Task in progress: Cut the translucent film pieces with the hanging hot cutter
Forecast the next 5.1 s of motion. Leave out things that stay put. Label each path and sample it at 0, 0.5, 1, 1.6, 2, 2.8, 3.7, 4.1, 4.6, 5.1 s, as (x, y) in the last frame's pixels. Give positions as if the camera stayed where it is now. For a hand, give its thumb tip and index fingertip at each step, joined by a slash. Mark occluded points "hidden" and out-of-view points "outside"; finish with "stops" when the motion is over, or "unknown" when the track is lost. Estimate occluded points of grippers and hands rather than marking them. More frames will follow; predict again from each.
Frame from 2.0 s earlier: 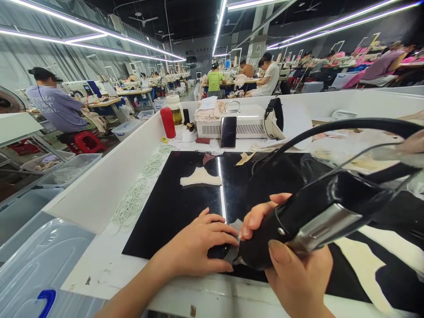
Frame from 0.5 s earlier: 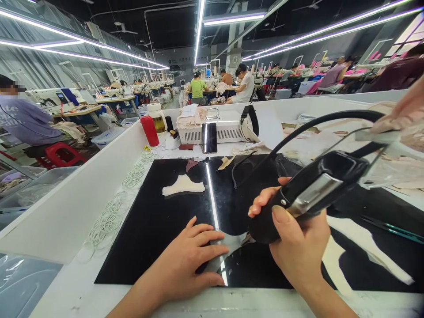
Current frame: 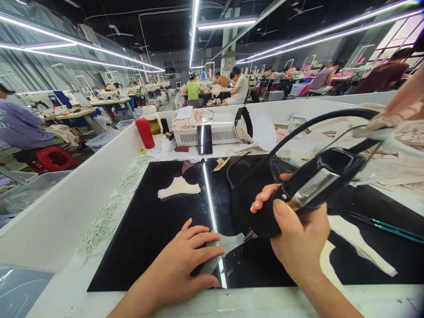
black hot cutter: (306, 190) (301, 193) (302, 168) (342, 168) stops
translucent film piece: (226, 245) (226, 245) (220, 245) (217, 241) (188, 214) (184, 188) hidden hidden hidden hidden
left hand: (213, 285)/(225, 255) (212, 284)/(225, 256) (207, 242)/(211, 229) (207, 240)/(209, 239) (186, 210)/(185, 201) (182, 182)/(180, 176) (199, 213)/(207, 208) (197, 217)/(206, 215) (199, 219)/(207, 217) (198, 219)/(204, 215)
right hand: (269, 196)/(282, 181) (265, 198)/(277, 183) (269, 194)/(266, 176) (238, 225)/(233, 212) (199, 206)/(200, 213) (187, 187)/(189, 184) (315, 260)/(305, 255) (324, 258)/(317, 259) (325, 259)/(315, 257) (326, 259)/(319, 267)

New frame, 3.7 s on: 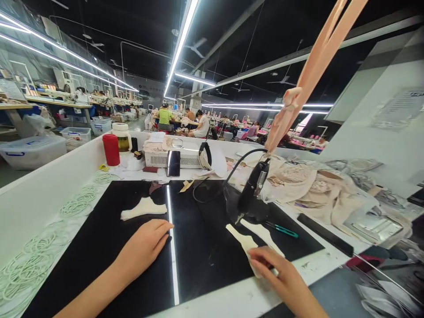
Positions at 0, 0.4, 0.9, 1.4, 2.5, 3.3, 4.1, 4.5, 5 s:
translucent film piece: hidden hidden hidden hidden hidden hidden (278, 224) (242, 262) (228, 269)
left hand: (166, 233)/(174, 228) (163, 238)/(172, 235) (166, 239)/(173, 237) (164, 239)/(170, 235) (241, 279)/(245, 262) (243, 279)/(250, 264) (239, 277)/(249, 262) (229, 246)/(230, 260) (224, 260)/(216, 263)
right hand: (250, 261)/(245, 260) (256, 258)/(252, 263) (256, 259)/(251, 261) (256, 259)/(253, 268) (254, 259)/(251, 272) (259, 251)/(259, 263) (311, 212)/(292, 218) (269, 246)/(249, 263) (247, 250)/(236, 243)

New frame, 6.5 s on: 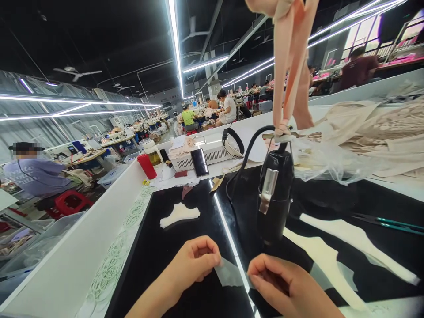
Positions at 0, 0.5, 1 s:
translucent film piece: (231, 275) (239, 290) (235, 290)
left hand: (223, 259)/(215, 260) (233, 269)/(225, 271) (227, 260)/(226, 272)

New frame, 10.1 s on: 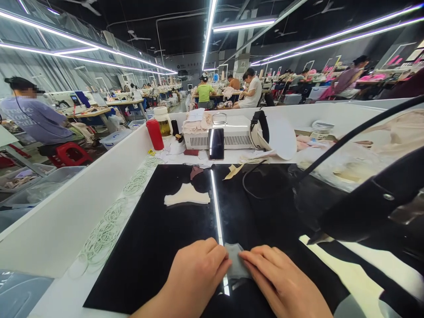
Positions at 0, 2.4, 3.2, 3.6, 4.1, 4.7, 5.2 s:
black hot cutter: (374, 203) hidden (311, 204) (311, 205) (298, 207) (287, 206) (330, 199)
translucent film piece: (235, 262) (250, 273) stops
left hand: (226, 257)/(223, 265) (259, 300)/(243, 272) (259, 304)/(241, 275) (257, 300)/(240, 275) (258, 299)/(241, 274) (259, 301)/(243, 274) (256, 299)/(247, 273)

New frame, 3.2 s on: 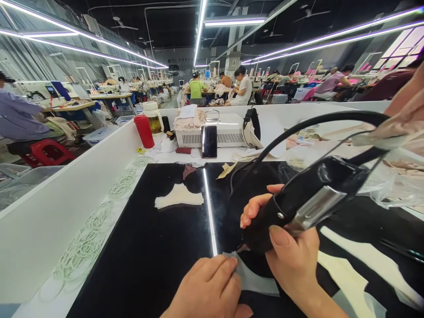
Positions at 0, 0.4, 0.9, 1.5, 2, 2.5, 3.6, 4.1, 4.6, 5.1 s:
black hot cutter: (305, 203) (305, 204) (293, 207) (282, 206) (324, 198) (396, 231) (371, 231) (356, 230) (356, 229) (363, 231)
translucent film piece: (246, 276) (248, 276) (245, 276) (245, 276) (247, 277) (246, 274) (251, 273) (242, 268) (243, 270) (245, 272)
left hand: (256, 310)/(236, 279) (254, 307)/(236, 279) (255, 305)/(237, 277) (256, 307)/(238, 278) (253, 305)/(243, 276) (250, 307)/(246, 278) (262, 313)/(255, 284) outside/(272, 283) outside/(274, 284) outside/(277, 287)
right hand: (271, 222)/(271, 193) (271, 220)/(272, 194) (259, 224)/(264, 195) (251, 222)/(257, 198) (283, 235)/(290, 196) (345, 256)/(338, 216) (341, 252)/(342, 219) (340, 252)/(341, 220) (337, 252)/(337, 223) (338, 247)/(344, 232)

